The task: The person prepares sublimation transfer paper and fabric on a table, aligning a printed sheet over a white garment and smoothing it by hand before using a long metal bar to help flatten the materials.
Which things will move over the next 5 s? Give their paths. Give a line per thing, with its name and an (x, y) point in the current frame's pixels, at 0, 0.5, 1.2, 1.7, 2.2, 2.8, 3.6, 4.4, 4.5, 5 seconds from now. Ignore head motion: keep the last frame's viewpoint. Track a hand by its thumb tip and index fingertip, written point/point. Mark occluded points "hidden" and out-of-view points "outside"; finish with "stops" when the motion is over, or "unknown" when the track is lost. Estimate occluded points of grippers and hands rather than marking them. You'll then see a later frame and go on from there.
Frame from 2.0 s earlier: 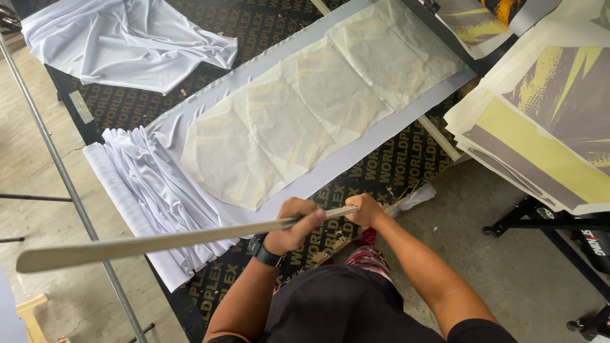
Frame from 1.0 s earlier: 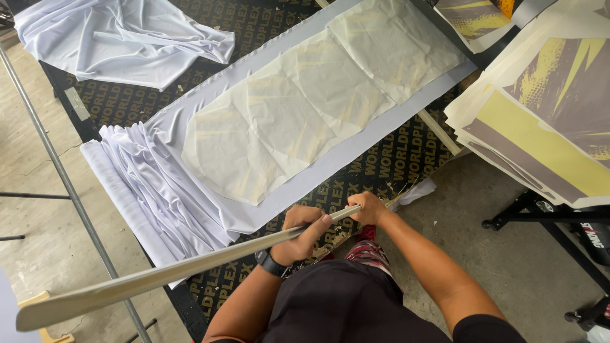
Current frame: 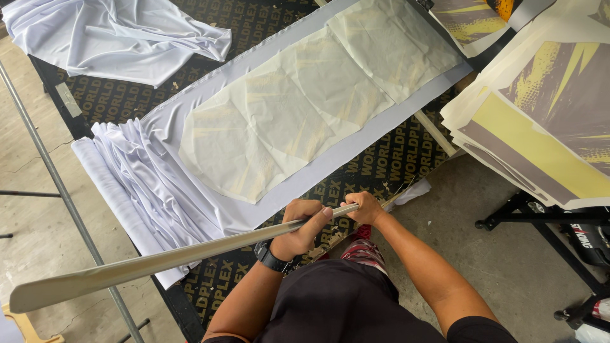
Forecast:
left hand: (329, 215)/(333, 216) (328, 213)/(327, 218) (328, 212)/(332, 215) (328, 211)/(334, 214) (328, 210)/(334, 211) (327, 210)/(334, 211) (326, 207)/(320, 219) (324, 205)/(315, 223) (323, 205)/(313, 223) (326, 207)/(320, 217)

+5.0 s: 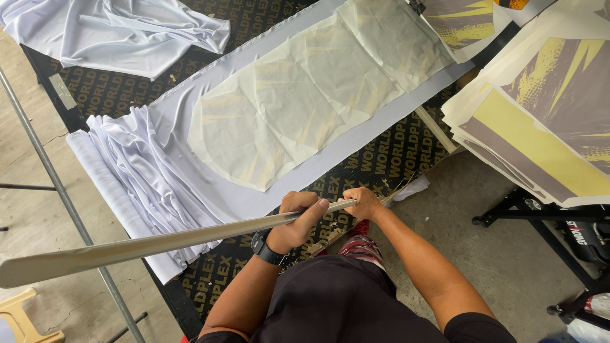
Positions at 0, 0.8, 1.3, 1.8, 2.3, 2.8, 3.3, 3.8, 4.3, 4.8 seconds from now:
long metal bar: (183, 239) (182, 234) (182, 235) (183, 235) (189, 231) (210, 215) (233, 194) (225, 159) (220, 147) (239, 139)
left hand: (325, 204)/(319, 214) (325, 205)/(328, 207) (322, 201)/(316, 215) (323, 201)/(315, 214) (324, 202)/(323, 209) (316, 196)/(309, 213) (318, 187)/(316, 207) (333, 157)/(317, 185) (326, 137)/(323, 167) (331, 132)/(327, 161)
right hand: (339, 201)/(353, 205) (339, 200)/(353, 205) (338, 199)/(353, 204) (338, 199)/(352, 203) (339, 199)/(353, 203) (336, 201)/(345, 203) (335, 200)/(347, 203) (326, 208)/(340, 208) (327, 214)/(344, 205) (330, 213)/(347, 206)

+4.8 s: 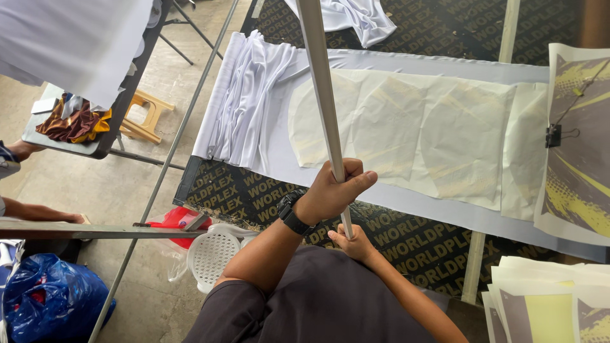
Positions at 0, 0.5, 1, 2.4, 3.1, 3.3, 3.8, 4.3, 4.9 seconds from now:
long metal bar: (328, 116) (336, 118) (399, 166) (326, 243) (319, 198) (319, 198) (319, 198) (326, 212) (406, 223)
white fabric length with a rolled, bunched end: (255, 107) (255, 107) (255, 107) (255, 107) (254, 67) (251, 72) (250, 74) (260, 86) (260, 86)
left hand: (374, 175)/(348, 192) (379, 176)/(353, 192) (385, 207)/(379, 193) (264, 87)/(262, 88) (266, 49)/(273, 47) (266, 44)/(266, 41) (261, 43)/(266, 34) (302, 170)/(302, 164) (307, 171)/(307, 164)
right hand: (330, 232)/(346, 243) (332, 229)/(349, 241) (382, 272)/(383, 283) (370, 253)/(375, 251) (247, 144)/(244, 136) (240, 144)/(236, 136) (240, 135)/(237, 129) (355, 204)/(362, 193) (407, 236)/(415, 232)

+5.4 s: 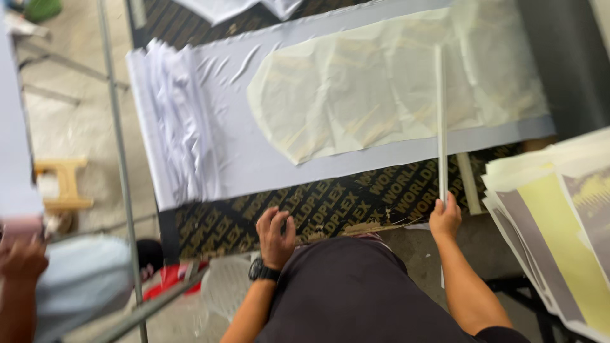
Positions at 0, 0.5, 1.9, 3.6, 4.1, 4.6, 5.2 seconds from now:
long metal bar: (442, 157) (359, 196) (452, 184) stops
transfer sheet with dark brown and orange sleeve prints: hidden hidden outside outside (420, 225) (429, 50) (305, 113)
left hand: (290, 219)/(285, 212) (297, 216)/(293, 207) outside (385, 274)/(399, 234) outside/(376, 268) (247, 106)/(242, 89) (154, 163)/(168, 153)
right hand: (439, 198)/(448, 189) (391, 203)/(387, 192) outside (415, 286)/(431, 284) unknown

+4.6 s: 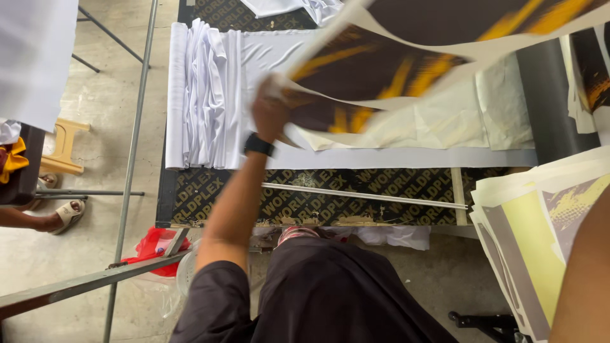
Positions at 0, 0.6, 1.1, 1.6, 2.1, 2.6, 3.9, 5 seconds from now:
transfer sheet with dark brown and orange sleeve prints: (429, 62) (319, 110) (287, 130) (283, 123) (289, 121) (304, 120) (284, 141) (220, 132)
left hand: (275, 93)/(273, 78) (180, 136)/(195, 129) (186, 146)/(201, 143) (374, 153)/(387, 153) (392, 120)/(391, 119) (403, 103)/(402, 107) (239, 165)/(225, 158) (122, 151)/(96, 143)

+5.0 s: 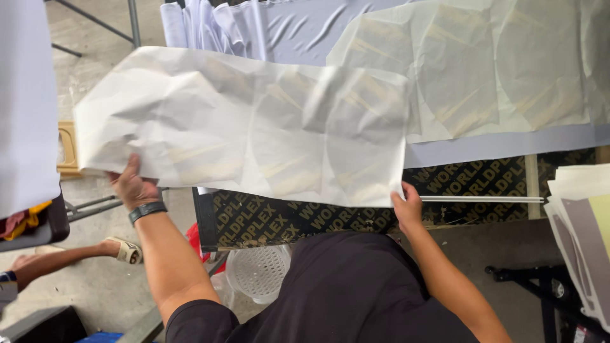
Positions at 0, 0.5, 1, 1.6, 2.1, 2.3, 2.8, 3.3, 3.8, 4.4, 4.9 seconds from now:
transfer sheet with dark brown and orange sleeve prints: (248, 129) (206, 104) (203, 90) (246, 99) (246, 96) (247, 93) (244, 91) (244, 92) (244, 91) (243, 97) (239, 99)
left hand: (138, 157)/(107, 149) (129, 168)/(98, 182) (319, 109)/(310, 89) (329, 117)/(308, 98) (331, 115)/(312, 90) (340, 113)/(321, 88) (345, 110)/(326, 87) (339, 107)/(327, 90) (340, 106)/(327, 88) (174, 116)/(151, 123) (188, 126)/(169, 129)
right hand: (393, 192)/(399, 182) (351, 141)/(354, 130) (325, 139)/(326, 120) (345, 104)/(345, 98) (344, 98)/(353, 80) (347, 95)/(353, 82) (353, 88)/(355, 77) (352, 96)/(349, 85) (351, 92)/(347, 77) (350, 93)/(347, 83) (349, 96)/(348, 85)

